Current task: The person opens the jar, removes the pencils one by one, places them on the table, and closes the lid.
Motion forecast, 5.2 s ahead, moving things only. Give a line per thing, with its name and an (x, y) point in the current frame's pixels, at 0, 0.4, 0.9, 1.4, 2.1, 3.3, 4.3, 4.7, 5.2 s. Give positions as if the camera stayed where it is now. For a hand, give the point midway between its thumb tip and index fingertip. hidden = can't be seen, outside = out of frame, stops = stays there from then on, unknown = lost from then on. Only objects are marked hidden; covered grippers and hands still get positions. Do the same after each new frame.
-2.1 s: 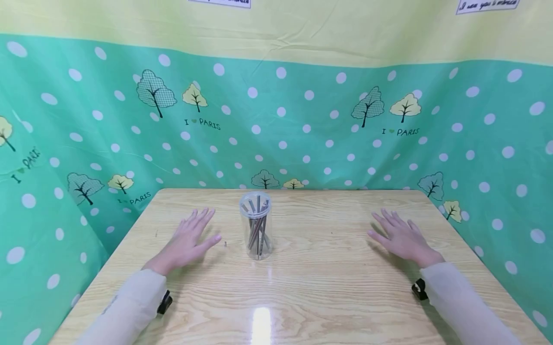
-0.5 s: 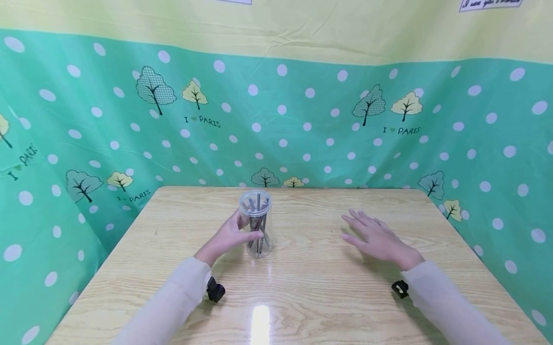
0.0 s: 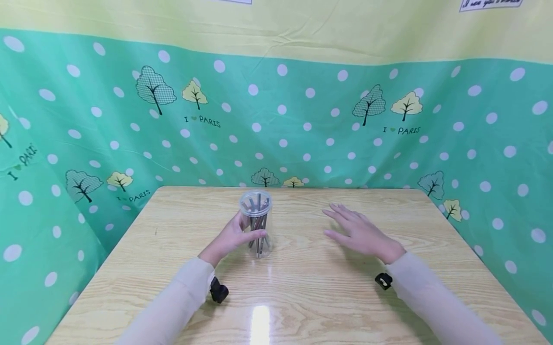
right hand: (323, 222) (306, 215) (281, 207) (261, 206) (245, 203) (247, 201) (249, 205) (253, 202) (248, 203)

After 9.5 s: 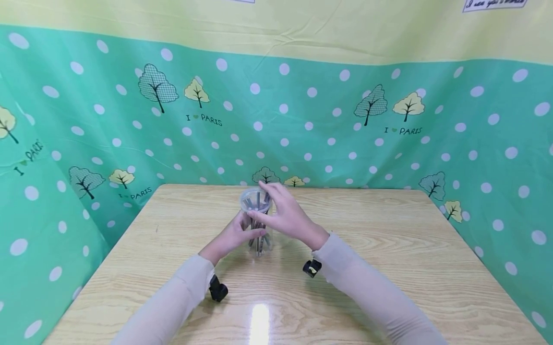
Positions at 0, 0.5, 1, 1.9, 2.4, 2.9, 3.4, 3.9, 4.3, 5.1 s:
clear plastic jar lid: (256, 199) (257, 197) (262, 197) (277, 222) (280, 237) (279, 260) (274, 267) (270, 271) stops
right hand: (250, 198) (252, 196) (258, 195) (271, 220) (276, 237) (274, 259) (269, 265) (266, 270) (265, 272) (270, 247)

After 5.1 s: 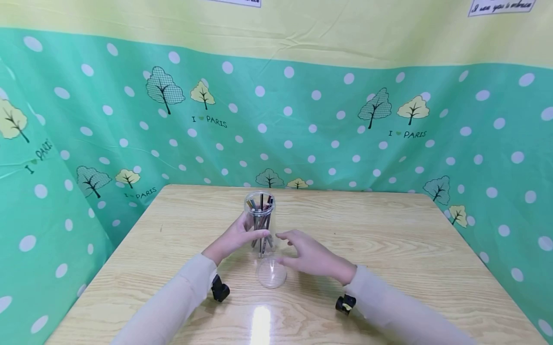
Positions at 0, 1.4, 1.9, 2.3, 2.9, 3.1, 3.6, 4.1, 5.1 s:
red striped pencil: hidden hidden (263, 226) (263, 221) (268, 208) (271, 202) (284, 185) (299, 176) (311, 215)
right hand: (273, 248) (263, 205) (262, 207) (264, 200) (275, 180) (282, 172) (302, 153) (321, 140) (314, 173)

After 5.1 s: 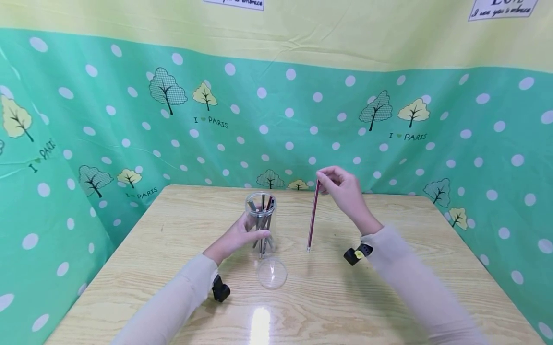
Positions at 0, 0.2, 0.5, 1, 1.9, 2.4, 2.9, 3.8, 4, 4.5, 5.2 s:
red striped pencil: (313, 216) (312, 224) (311, 240) (312, 255) stops
right hand: (315, 174) (311, 185) (306, 200) (304, 219) (306, 229) (306, 229) (305, 225) (286, 205) (281, 203) (270, 203) (265, 208)

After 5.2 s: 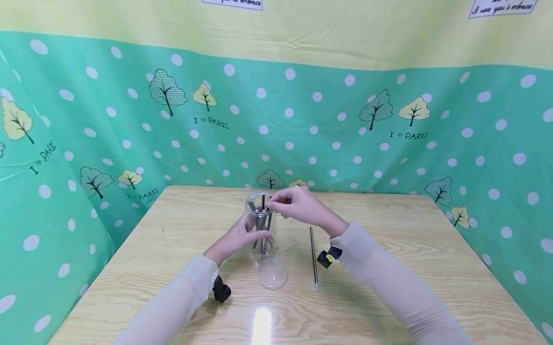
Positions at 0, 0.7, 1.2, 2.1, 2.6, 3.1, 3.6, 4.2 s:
dark blue striped pencil: (264, 226) (263, 221) (267, 211) (283, 191) (298, 179) (315, 178) (327, 191) (325, 217)
right hand: (264, 208) (267, 201) (275, 188) (303, 162) (322, 150) (336, 143) (335, 149) (323, 175)

